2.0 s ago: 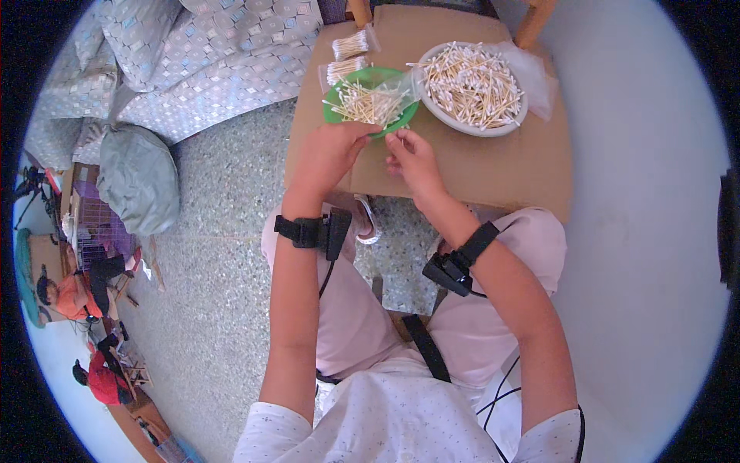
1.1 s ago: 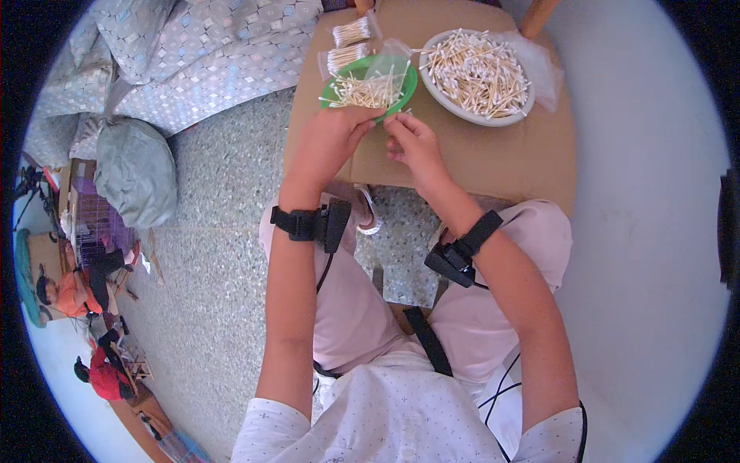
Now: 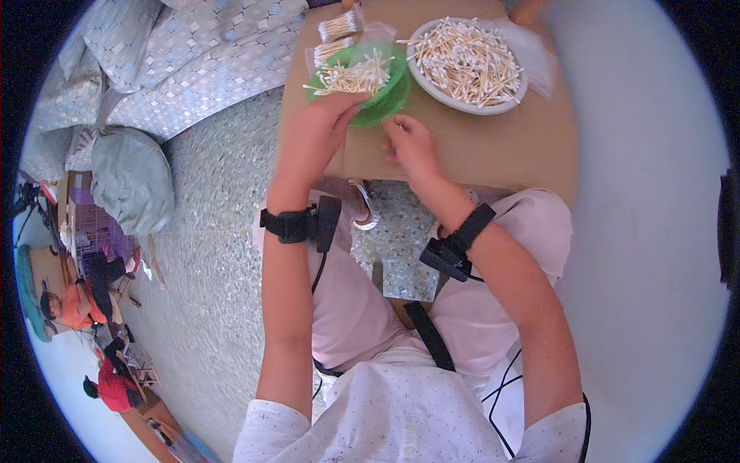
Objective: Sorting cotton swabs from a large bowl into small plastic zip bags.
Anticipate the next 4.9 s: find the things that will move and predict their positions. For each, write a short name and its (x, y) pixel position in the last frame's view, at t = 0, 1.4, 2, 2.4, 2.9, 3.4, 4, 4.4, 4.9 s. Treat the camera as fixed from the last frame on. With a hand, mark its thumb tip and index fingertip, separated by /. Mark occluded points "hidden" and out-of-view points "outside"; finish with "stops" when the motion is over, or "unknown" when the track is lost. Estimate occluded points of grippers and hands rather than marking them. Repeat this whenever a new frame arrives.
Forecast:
clear plastic zip bag: (372, 56) (372, 56) (372, 56) (372, 56) (372, 56) (372, 56) (372, 56) (372, 56) (401, 76)
wooden cotton swab: hidden (418, 120) (413, 84) (392, 90) (378, 87) (396, 95) (432, 87) (465, 79) (455, 49)
left hand: (358, 111)/(364, 97) (358, 142)/(366, 126) (381, 113)/(378, 99) (392, 115)/(389, 100) (364, 90)/(363, 89) (377, 99)/(376, 99) (428, 95)/(425, 87) (438, 88)/(436, 78) (402, 88)/(396, 61)
right hand: (382, 123)/(380, 129) (417, 115)/(406, 105) (419, 84)/(412, 74) (395, 96)/(388, 91) (402, 91)/(389, 96) (411, 93)/(406, 95) (448, 87)/(437, 78) (467, 82)/(462, 75) (457, 52)/(462, 45)

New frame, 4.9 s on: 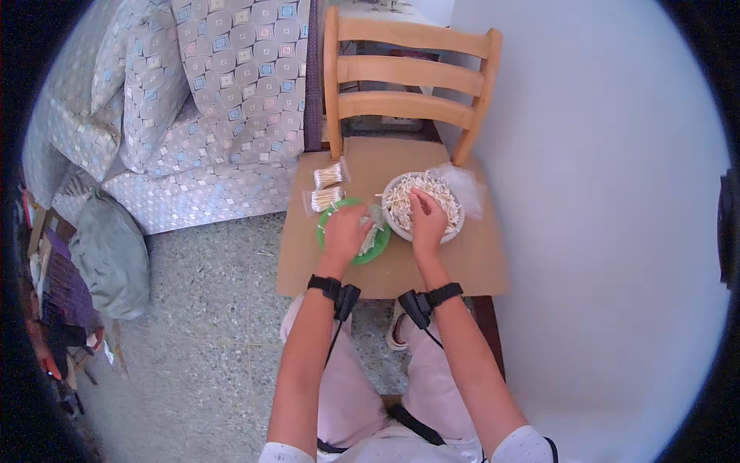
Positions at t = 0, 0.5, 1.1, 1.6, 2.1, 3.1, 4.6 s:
clear plastic zip bag: (372, 219) (368, 226) (370, 227) (372, 226) (382, 224) (372, 230) (372, 235)
wooden cotton swab: hidden hidden hidden hidden (396, 221) (368, 224) (379, 214)
left hand: (371, 228)/(366, 205) (366, 228)/(361, 206) (351, 233)/(361, 213) (345, 221)/(357, 216) (392, 239)/(390, 233) (367, 217)/(365, 216) (363, 226)/(364, 223)
right hand: (413, 197)/(415, 190) (375, 221)/(376, 219) (411, 219)/(413, 207) (419, 218)/(420, 213) (400, 212)/(400, 208) (370, 239)/(376, 235) (386, 213)/(379, 205)

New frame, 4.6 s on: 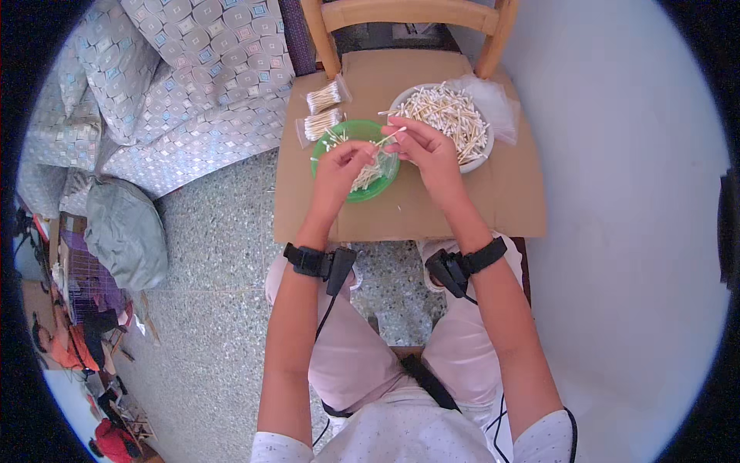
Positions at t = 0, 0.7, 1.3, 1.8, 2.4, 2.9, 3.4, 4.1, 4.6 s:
clear plastic zip bag: (378, 164) (385, 162) (371, 158) (362, 168) (370, 134) (357, 126) (355, 142) (350, 134) (371, 146)
wooden cotton swab: (390, 137) (414, 125) (392, 141) hidden hidden hidden hidden hidden hidden
left hand: (371, 152)/(374, 148) (388, 183)/(390, 138) (378, 164)/(372, 138) (362, 152)/(353, 134) (347, 144)/(347, 137) (317, 137)/(317, 132) (323, 144)/(323, 135) (319, 140)/(314, 129) (361, 160)/(347, 120)
right hand: (397, 134)/(389, 125) (414, 131)/(414, 122) (404, 134)/(403, 127) (372, 162)/(372, 154) (396, 131)/(390, 121) (398, 132)/(391, 119) (387, 154)/(383, 144) (385, 146)/(385, 147) (391, 138)/(394, 136)

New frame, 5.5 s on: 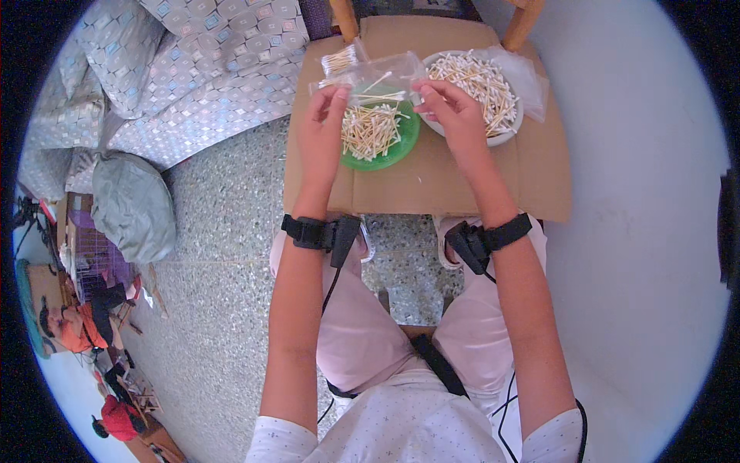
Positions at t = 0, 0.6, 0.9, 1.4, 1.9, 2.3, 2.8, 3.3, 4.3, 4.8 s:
clear plastic zip bag: (377, 83) (387, 112) (388, 117) (381, 122) (385, 110) (379, 110) (373, 117) (396, 121) (412, 128) (392, 123)
wooden cotton swab: hidden hidden hidden hidden hidden hidden hidden hidden (408, 111) (386, 103)
left hand: (345, 95)/(347, 92) (396, 130)/(382, 82) (402, 136)/(396, 93) (403, 131)/(387, 95) (402, 131)/(382, 83) (400, 130)/(379, 82) (381, 116)/(371, 100) (412, 140)/(402, 100) (408, 134)/(406, 131) (378, 102)/(376, 101)
right hand: (427, 90)/(416, 86) (406, 113)/(406, 109) (406, 123)/(406, 120) (406, 124)/(405, 121) (408, 119)/(402, 111) (408, 120)/(401, 109) (405, 116)/(409, 101) (452, 108)/(455, 94) (411, 103)/(412, 94) (409, 117)/(407, 111)

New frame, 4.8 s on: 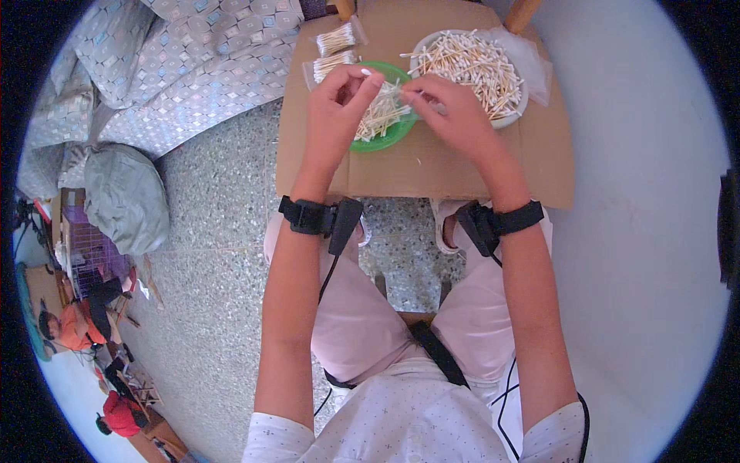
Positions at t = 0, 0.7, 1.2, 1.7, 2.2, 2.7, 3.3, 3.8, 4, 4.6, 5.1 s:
clear plastic zip bag: (391, 102) (403, 100) (401, 99) (409, 102) (421, 90) (410, 88) (402, 100) stops
wooden cotton swab: (384, 81) (403, 71) (408, 71) (475, 57) (437, 77) hidden hidden hidden hidden hidden hidden
left hand: (376, 80)/(373, 79) (389, 82)/(388, 81) (392, 87)/(387, 83) (433, 114)/(420, 60) (427, 103)/(420, 73) (411, 99)/(405, 70) (386, 100)/(381, 77) (386, 99)/(376, 73) (390, 103)/(382, 78) (398, 103)/(395, 85) (397, 104)/(385, 78)
right hand: (409, 96)/(406, 90) (429, 71)/(424, 65) (427, 70)/(421, 56) (471, 61)/(472, 50) (443, 80)/(442, 74) (431, 83)/(428, 88) (452, 87)/(482, 49) (459, 86)/(476, 58) (471, 77)/(482, 63) (486, 64)/(489, 48) (471, 70)/(472, 60)

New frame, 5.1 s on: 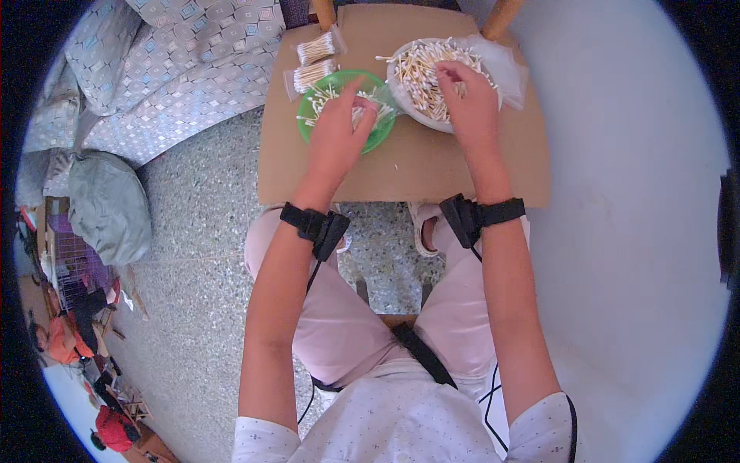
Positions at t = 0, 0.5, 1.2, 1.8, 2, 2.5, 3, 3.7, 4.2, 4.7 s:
clear plastic zip bag: (379, 105) (378, 105) (367, 103) (369, 110) (372, 113) (376, 111) (379, 101) (397, 99) (394, 100) (392, 105)
wooden cotton swab: hidden (459, 65) (379, 98) (361, 102) (360, 92) (370, 83) (435, 60) (406, 88) hidden hidden
left hand: (373, 110)/(363, 84) (381, 116)/(368, 82) (387, 117)/(389, 112) (365, 107)/(361, 102) (359, 101)/(356, 94) (346, 89)/(357, 88) (394, 107)/(377, 70) (393, 112)/(386, 97) (387, 102)/(384, 94) (398, 108)/(396, 93)
right hand: (446, 75)/(447, 65) (457, 67)/(463, 60) (379, 105)/(378, 98) (377, 119)/(376, 114) (384, 102)/(385, 96) (394, 88)/(391, 83) (433, 65)/(433, 55) (412, 90)/(417, 85) (406, 89)/(410, 93) (432, 80)/(435, 71)

